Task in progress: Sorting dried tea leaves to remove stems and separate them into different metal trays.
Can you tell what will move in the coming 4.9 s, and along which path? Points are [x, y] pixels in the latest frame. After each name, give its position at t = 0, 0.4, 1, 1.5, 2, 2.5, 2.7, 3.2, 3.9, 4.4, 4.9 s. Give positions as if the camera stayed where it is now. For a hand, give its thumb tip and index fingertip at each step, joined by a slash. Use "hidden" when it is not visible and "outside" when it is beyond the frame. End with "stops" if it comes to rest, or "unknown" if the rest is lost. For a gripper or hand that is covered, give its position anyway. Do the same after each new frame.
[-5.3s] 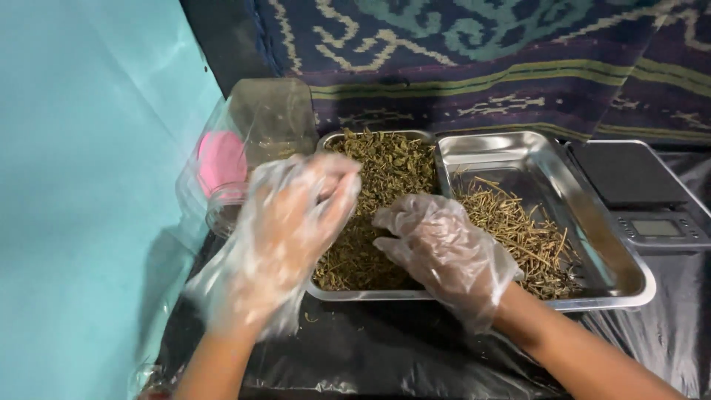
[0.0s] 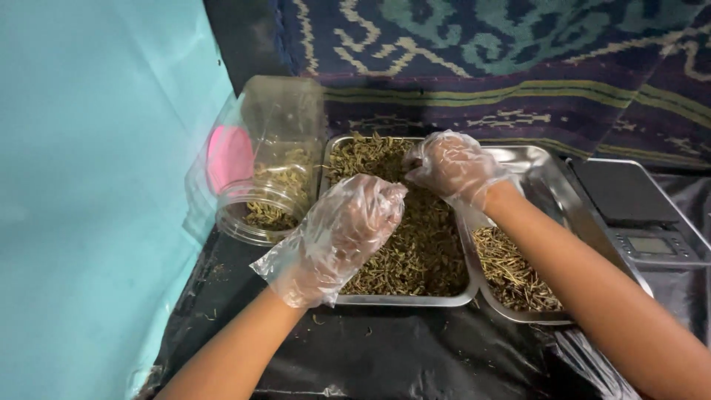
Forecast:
small bunch of dried tea leaves: [393, 200] [393, 197] [420, 207] [350, 216] [273, 226] [276, 215] [276, 215] hidden hidden hidden hidden
dried tea sprig: hidden hidden hidden hidden hidden [428, 203] [423, 200] [417, 206] [407, 216] [412, 214] hidden
left hand: [389, 197]/[389, 205] [392, 219]/[400, 201] [390, 222]/[419, 196] [371, 262]/[395, 231] [233, 220]/[271, 214] [263, 292]/[304, 246] [351, 253]/[383, 227] [388, 203]/[376, 205] [402, 215]/[397, 208] [411, 213]/[396, 212] [389, 216]/[394, 215]
right hand: [407, 173]/[417, 160] [416, 178]/[434, 173] [439, 200]/[428, 203] [472, 189]/[438, 201] [464, 192]/[435, 200] [454, 204]/[446, 188] [448, 210]/[446, 188] [438, 224]/[442, 200] [418, 229]/[419, 220] [422, 207]/[414, 211] [412, 221]/[405, 215]

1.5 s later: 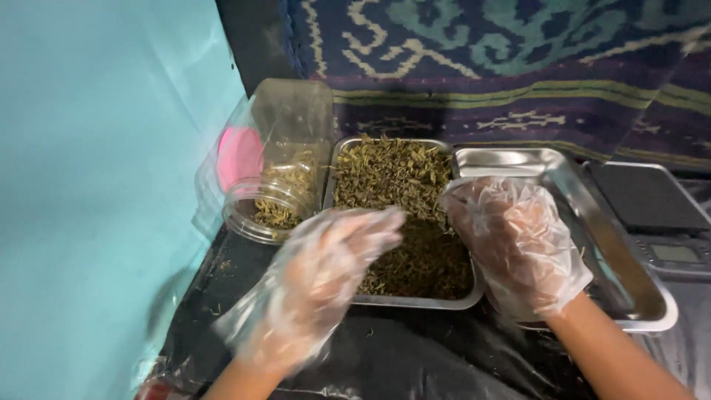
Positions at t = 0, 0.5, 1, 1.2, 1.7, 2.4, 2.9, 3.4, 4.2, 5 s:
small bunch of dried tea leaves: [356, 216] [279, 224] [282, 214] [282, 214] hidden hidden hidden hidden hidden hidden
dried tea sprig: hidden hidden [435, 204] [431, 202] [424, 208] [413, 217] [418, 215] hidden hidden hidden
left hand: [375, 262]/[400, 231] [242, 219]/[279, 213] [270, 290]/[310, 246] [355, 253]/[388, 227] [394, 203]/[382, 205] [407, 215]/[402, 209] [417, 215]/[403, 213] [395, 217]/[399, 216] [422, 207]/[422, 213] [387, 199]/[416, 190]
right hand: [481, 191]/[445, 203] [473, 194]/[442, 201] [463, 207]/[453, 189] [457, 213]/[454, 190] [446, 227]/[451, 202] [425, 231]/[426, 222] [428, 209]/[421, 213] [418, 221]/[411, 215] [457, 208]/[445, 190] [467, 220]/[446, 212]

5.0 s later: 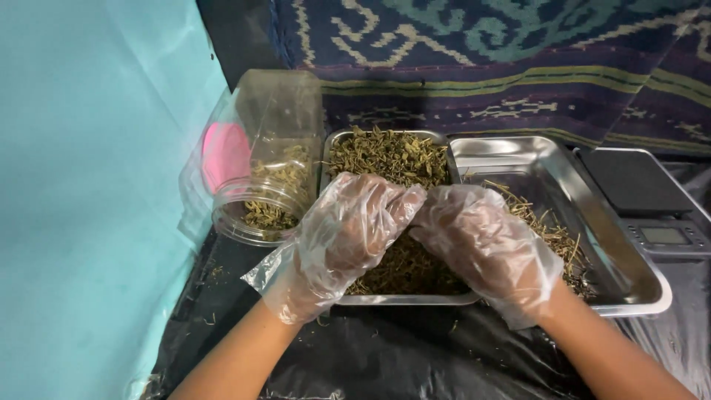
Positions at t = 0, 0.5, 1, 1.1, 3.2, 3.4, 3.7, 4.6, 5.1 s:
thin dried tea stem: hidden hidden [425, 222] [424, 221] [449, 226] hidden hidden hidden hidden
thin dried tea stem: hidden hidden hidden hidden hidden hidden hidden [422, 222] [500, 191]
left hand: [386, 197]/[419, 186] [395, 209]/[420, 206] [396, 215]/[421, 214] [398, 217]/[419, 216] [408, 202]/[411, 198] [396, 195]/[404, 191] [401, 197]/[403, 192] [395, 225]/[414, 218] [402, 197]/[410, 192]
right hand: [466, 213]/[445, 206] [457, 219]/[437, 205] [432, 225]/[429, 230] [430, 220]/[423, 220] [491, 215]/[461, 224] [473, 223]/[448, 207] [448, 205]/[426, 231] [431, 218]/[426, 224] [536, 178]/[523, 175]

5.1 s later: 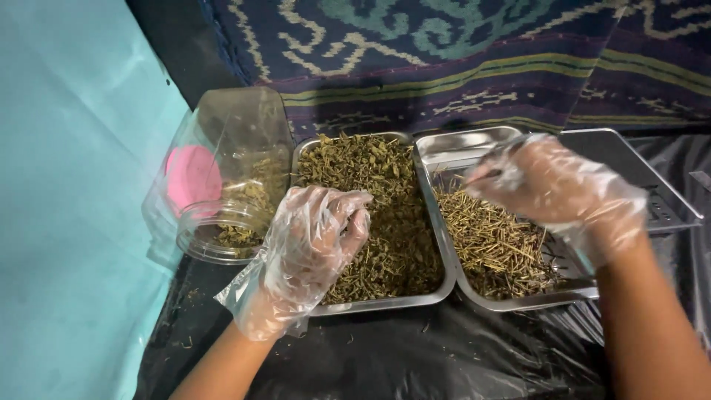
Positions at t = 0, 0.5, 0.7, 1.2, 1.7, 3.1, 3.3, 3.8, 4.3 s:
thin dried tea stem: hidden hidden hidden hidden hidden hidden [354, 184] [450, 179] hidden
left hand: [357, 206]/[364, 201] [348, 214]/[355, 194] [347, 210]/[357, 200] [336, 210]/[352, 194] [348, 215]/[360, 209] [332, 208]/[348, 200] [336, 206]/[343, 198] [332, 204]/[339, 204] [332, 205]/[343, 194]
right hand: [496, 170]/[485, 168] [434, 250]/[390, 227] [433, 223]/[390, 212] [365, 234]/[362, 218] [389, 188]/[406, 147] [363, 198]/[380, 189] [361, 201]/[375, 181] [439, 178]/[449, 179] [417, 193]/[389, 198]

